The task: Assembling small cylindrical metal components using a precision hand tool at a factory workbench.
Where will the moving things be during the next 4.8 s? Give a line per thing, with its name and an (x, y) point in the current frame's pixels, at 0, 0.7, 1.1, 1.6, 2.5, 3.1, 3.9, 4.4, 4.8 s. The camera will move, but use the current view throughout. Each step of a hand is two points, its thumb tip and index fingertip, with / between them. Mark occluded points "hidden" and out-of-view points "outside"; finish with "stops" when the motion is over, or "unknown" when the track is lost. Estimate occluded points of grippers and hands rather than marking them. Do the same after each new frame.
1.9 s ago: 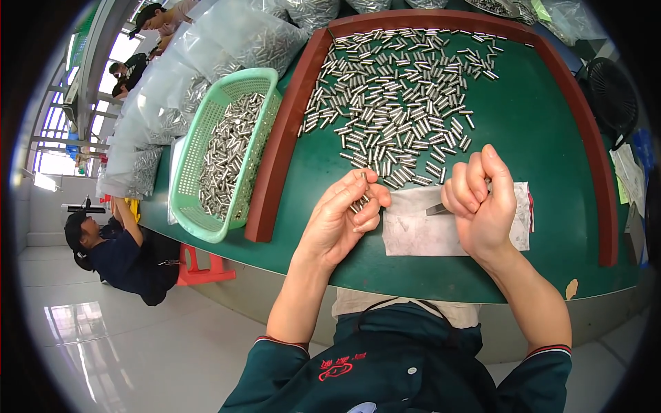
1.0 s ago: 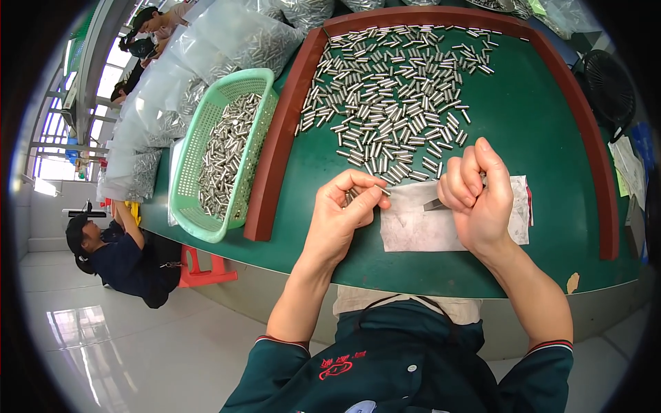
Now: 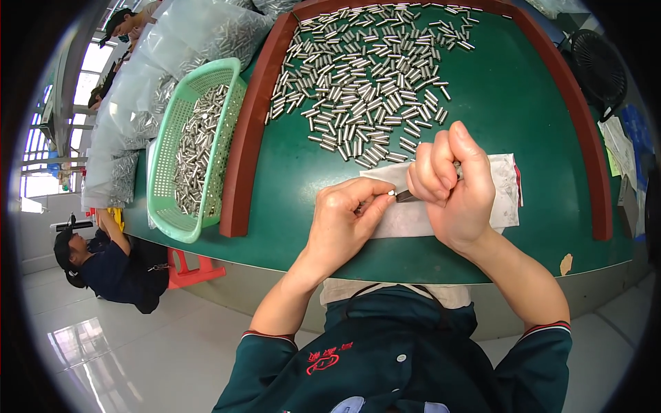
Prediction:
metal hand tool with flat tapered blade: (407, 195) (407, 192) (413, 191) (423, 180) (420, 187) (423, 187) (416, 193) (412, 194) (409, 194)
handful of small steel cylinders: (362, 206) (362, 210) (362, 212) (264, 185) hidden hidden hidden hidden hidden
left hand: (383, 199)/(382, 191) (383, 200)/(386, 192) (384, 199)/(384, 192) (244, 169)/(254, 173) (323, 178)/(320, 171) (345, 176)/(341, 175) (378, 203)/(381, 199) stops
right hand: (456, 124)/(452, 180) (456, 121)/(453, 177) (460, 120)/(458, 174) (476, 120)/(468, 175) (475, 122)/(468, 178) (472, 123)/(468, 181) (471, 123)/(463, 180) unknown

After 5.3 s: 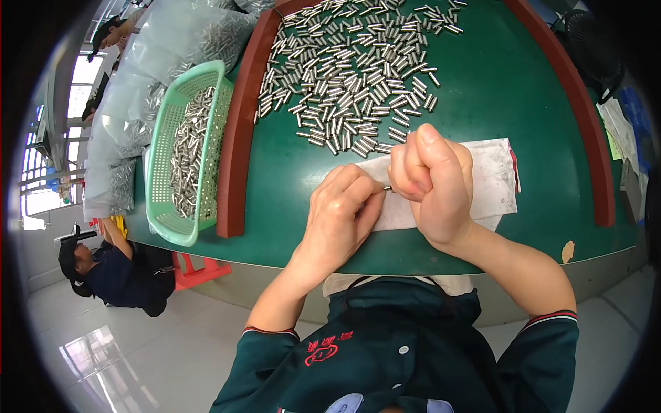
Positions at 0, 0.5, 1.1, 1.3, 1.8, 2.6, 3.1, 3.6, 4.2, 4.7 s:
small steel cylinder: (386, 188) (342, 170) hidden hidden hidden hidden hidden hidden hidden hidden
small steel cylinder: hidden hidden (314, 142) (316, 144) (377, 186) (384, 187) (386, 187) (327, 167) (308, 176) hidden
left hand: (374, 197)/(372, 195) (331, 170)/(344, 161) (303, 151)/(298, 145) (311, 153)/(307, 149) (367, 193)/(362, 188) (374, 196)/(370, 192) (375, 196)/(370, 193) (317, 166)/(330, 160) (286, 152)/(309, 164) (301, 152)/(296, 147)
right hand: (428, 122)/(432, 183) (445, 118)/(445, 175) unknown

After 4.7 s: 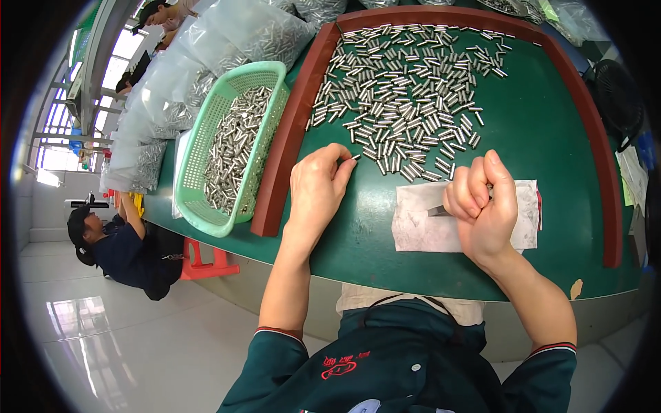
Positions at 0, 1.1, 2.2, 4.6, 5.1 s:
small steel cylinder: (354, 158) (419, 214) (371, 188) hidden hidden
left hand: (350, 167)/(345, 161) (408, 219)/(404, 219) (362, 185)/(376, 173) (412, 215)/(408, 213) (412, 215)/(408, 213)

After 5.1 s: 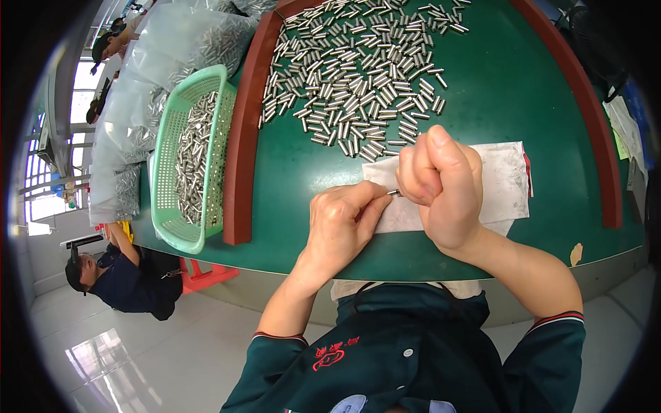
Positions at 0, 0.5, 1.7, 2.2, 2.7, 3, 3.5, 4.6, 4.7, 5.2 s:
small steel cylinder: (393, 192) (336, 179) hidden hidden hidden hidden hidden hidden hidden hidden
small steel cylinder: hidden hidden hidden hidden hidden hidden hidden (333, 139) (334, 138) (387, 196)
left hand: (381, 199)/(375, 198) (326, 175)/(343, 164) (379, 204)/(385, 196) (380, 201)/(377, 197) (381, 200)/(378, 196) (382, 202)/(379, 197) (379, 200)/(375, 197) (327, 150)/(319, 149) (327, 149)/(319, 149) (379, 203)/(373, 198)
right hand: (437, 126)/(438, 188) (451, 121)/(453, 178) (448, 115)/(451, 173) unknown

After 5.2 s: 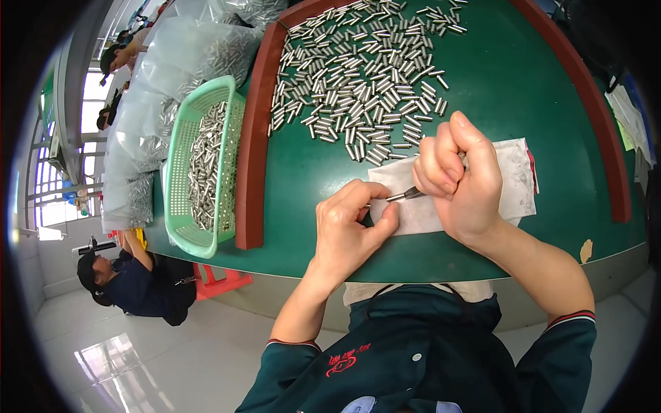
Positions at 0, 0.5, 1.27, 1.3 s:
right hand: (455, 116)/(458, 171) (454, 115)/(460, 174) (440, 135)/(448, 197) (438, 135)/(446, 196)

